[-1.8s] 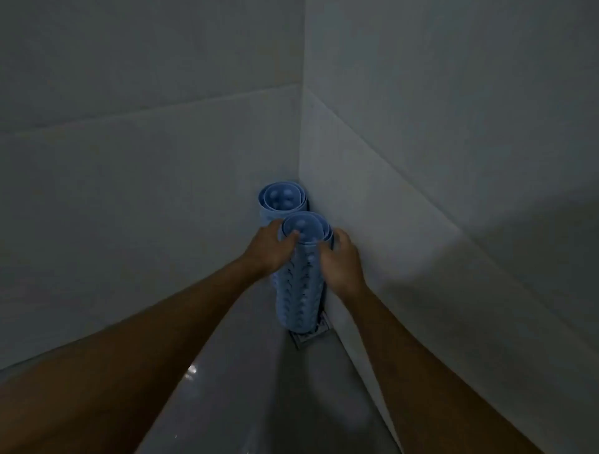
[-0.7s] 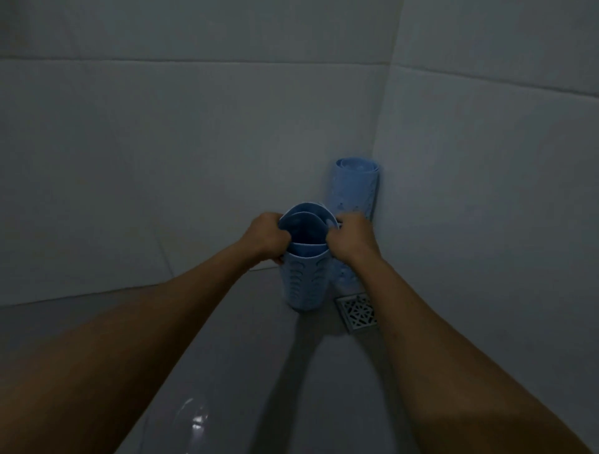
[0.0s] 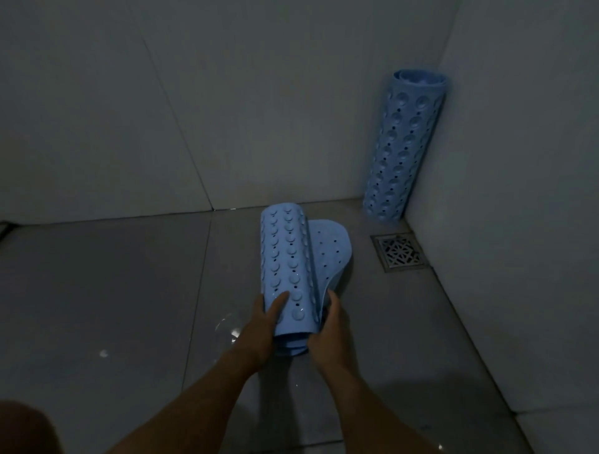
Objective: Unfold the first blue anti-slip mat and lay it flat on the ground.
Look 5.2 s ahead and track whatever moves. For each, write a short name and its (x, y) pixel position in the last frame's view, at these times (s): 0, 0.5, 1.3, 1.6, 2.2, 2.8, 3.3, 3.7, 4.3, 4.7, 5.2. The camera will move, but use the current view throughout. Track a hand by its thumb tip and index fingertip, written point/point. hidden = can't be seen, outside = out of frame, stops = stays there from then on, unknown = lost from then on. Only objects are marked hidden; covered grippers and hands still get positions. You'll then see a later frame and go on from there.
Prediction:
blue anti-slip bath mat: (299, 273) (299, 290) (286, 297) (283, 298) (267, 300) (258, 307) (250, 308) (234, 311) (225, 315) stops
left hand: (288, 328)/(297, 296) (274, 355)/(273, 318) (219, 322)/(218, 312) (201, 319)/(197, 315) (175, 297)/(170, 311) (143, 313)/(145, 306) (112, 342)/(118, 325) (83, 303)/(68, 291) (138, 333)/(100, 323) (130, 340)/(91, 327) (132, 339)/(90, 326)
right hand: (309, 329)/(327, 289) (327, 281)/(334, 280) (246, 302)/(254, 292) (240, 309)/(242, 298) (203, 317)/(199, 305) (177, 331)/(179, 320) (144, 337)/(142, 326) (191, 309)/(217, 284) (185, 311)/(213, 286) (177, 317)/(206, 291) (175, 320)/(207, 295)

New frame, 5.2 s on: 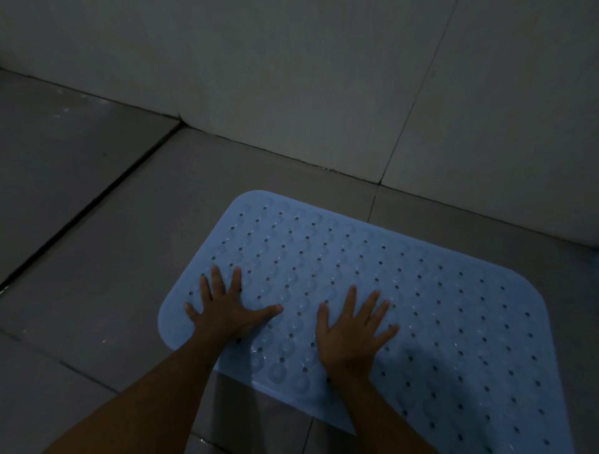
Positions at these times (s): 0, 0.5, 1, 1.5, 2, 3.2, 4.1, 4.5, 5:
left hand: (281, 309)/(236, 265) (279, 306)/(239, 266) (273, 220)/(269, 203) (279, 207)/(274, 187) (286, 219)/(287, 200) (280, 217)/(285, 203) (281, 217)/(285, 202) (331, 227)/(332, 212) (385, 253)/(380, 230)
right hand: (324, 305)/(359, 289) (325, 302)/(359, 286) (315, 246)/(323, 236) (314, 201)/(317, 200) (316, 228)/(326, 223) (297, 224)/(308, 210) (297, 224)/(308, 214) (376, 248)/(377, 241) (431, 273)/(431, 267)

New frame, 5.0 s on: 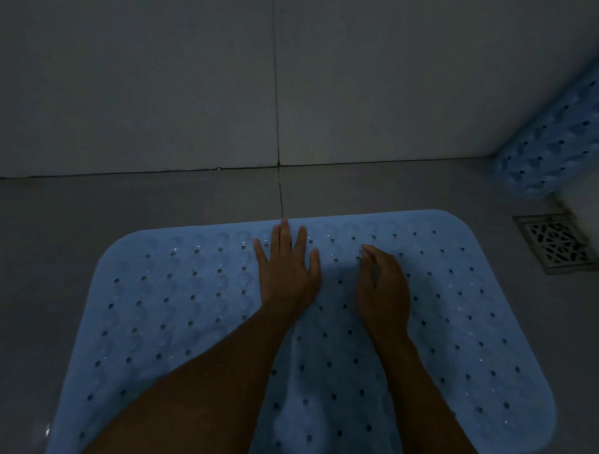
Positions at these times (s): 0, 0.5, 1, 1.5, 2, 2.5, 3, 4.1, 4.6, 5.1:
left hand: (314, 248)/(299, 222) (314, 249)/(306, 222) (313, 250)/(304, 225) (312, 251)/(302, 227) (313, 249)/(302, 226) (316, 250)/(303, 226) (417, 236)/(401, 213) (419, 239)/(409, 216) stops
right hand: (368, 254)/(365, 245) (336, 245)/(340, 224) (333, 246)/(337, 223) (334, 242)/(336, 225) (334, 245)/(337, 224) (341, 241)/(337, 225) (469, 229)/(455, 220) (437, 234)/(428, 214) (433, 235)/(429, 215) (431, 235)/(428, 213)

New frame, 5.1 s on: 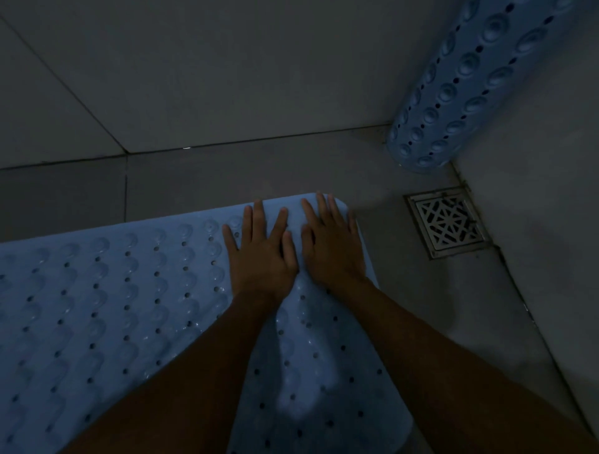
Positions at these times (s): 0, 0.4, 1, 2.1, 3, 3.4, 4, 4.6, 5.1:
left hand: (286, 233)/(279, 206) (287, 233)/(279, 207) (293, 242)/(282, 214) (308, 310)/(290, 273) (293, 324)/(285, 284) (135, 346)/(143, 313) (96, 358)/(93, 327) (125, 343)/(94, 311) (124, 342)/(98, 310)
right hand: (307, 226)/(308, 199) (330, 227)/(324, 218) (328, 317)/(334, 281) (328, 315)/(334, 281) (328, 307)/(332, 280) (219, 328)/(222, 304) (156, 340)/(172, 296) (164, 335)/(174, 296) (165, 338)/(176, 299)

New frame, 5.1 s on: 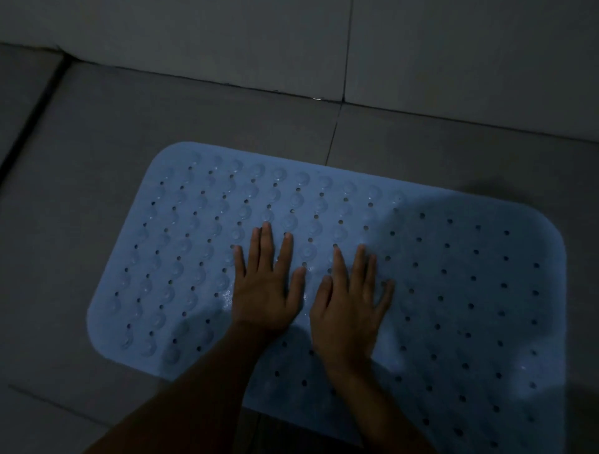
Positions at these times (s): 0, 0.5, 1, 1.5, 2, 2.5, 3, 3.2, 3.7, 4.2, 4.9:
left hand: (299, 267)/(284, 232) (299, 267)/(284, 230) (241, 256)/(248, 237) (140, 241)/(157, 223) (175, 230)/(177, 203) (176, 230)/(179, 201) (175, 228)/(180, 201) (173, 227)/(180, 200) (171, 225)/(177, 199) (166, 234)/(179, 205) (167, 315)/(170, 278)
right hand: (329, 279)/(344, 251) (330, 277)/(341, 251) (301, 266)/(308, 242) (189, 238)/(211, 209) (199, 240)/(219, 214) (199, 240)/(219, 213) (199, 238)/(218, 215) (197, 238)/(219, 213) (200, 240)/(219, 214) (204, 242)/(209, 228) (219, 330)/(230, 307)

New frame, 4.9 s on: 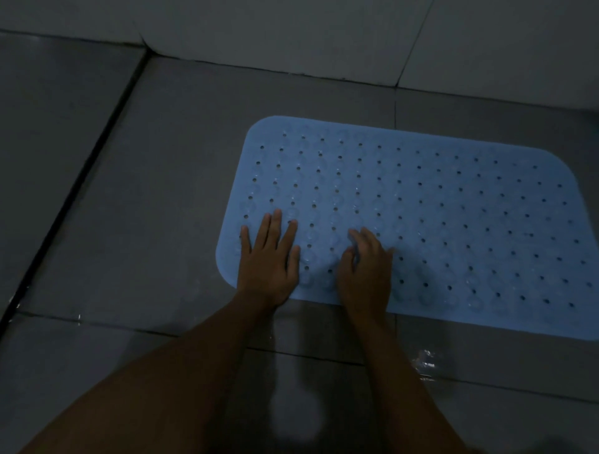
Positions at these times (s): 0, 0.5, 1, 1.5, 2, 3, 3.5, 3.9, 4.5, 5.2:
left hand: (296, 246)/(290, 218) (292, 245)/(290, 220) (292, 245)/(288, 217) (292, 248)/(289, 223) (294, 245)/(290, 218) (430, 267)/(417, 234) (427, 260)/(422, 233) (424, 261)/(420, 234) (424, 262)/(417, 232) (425, 259)/(417, 229)
right hand: (353, 247)/(352, 232) (325, 239)/(335, 219) (316, 239)/(336, 216) (315, 241)/(336, 216) (315, 241)/(333, 221) (496, 276)/(494, 264) (473, 268)/(478, 252) (450, 252)/(457, 231) (444, 254)/(455, 231) (445, 251)/(455, 230)

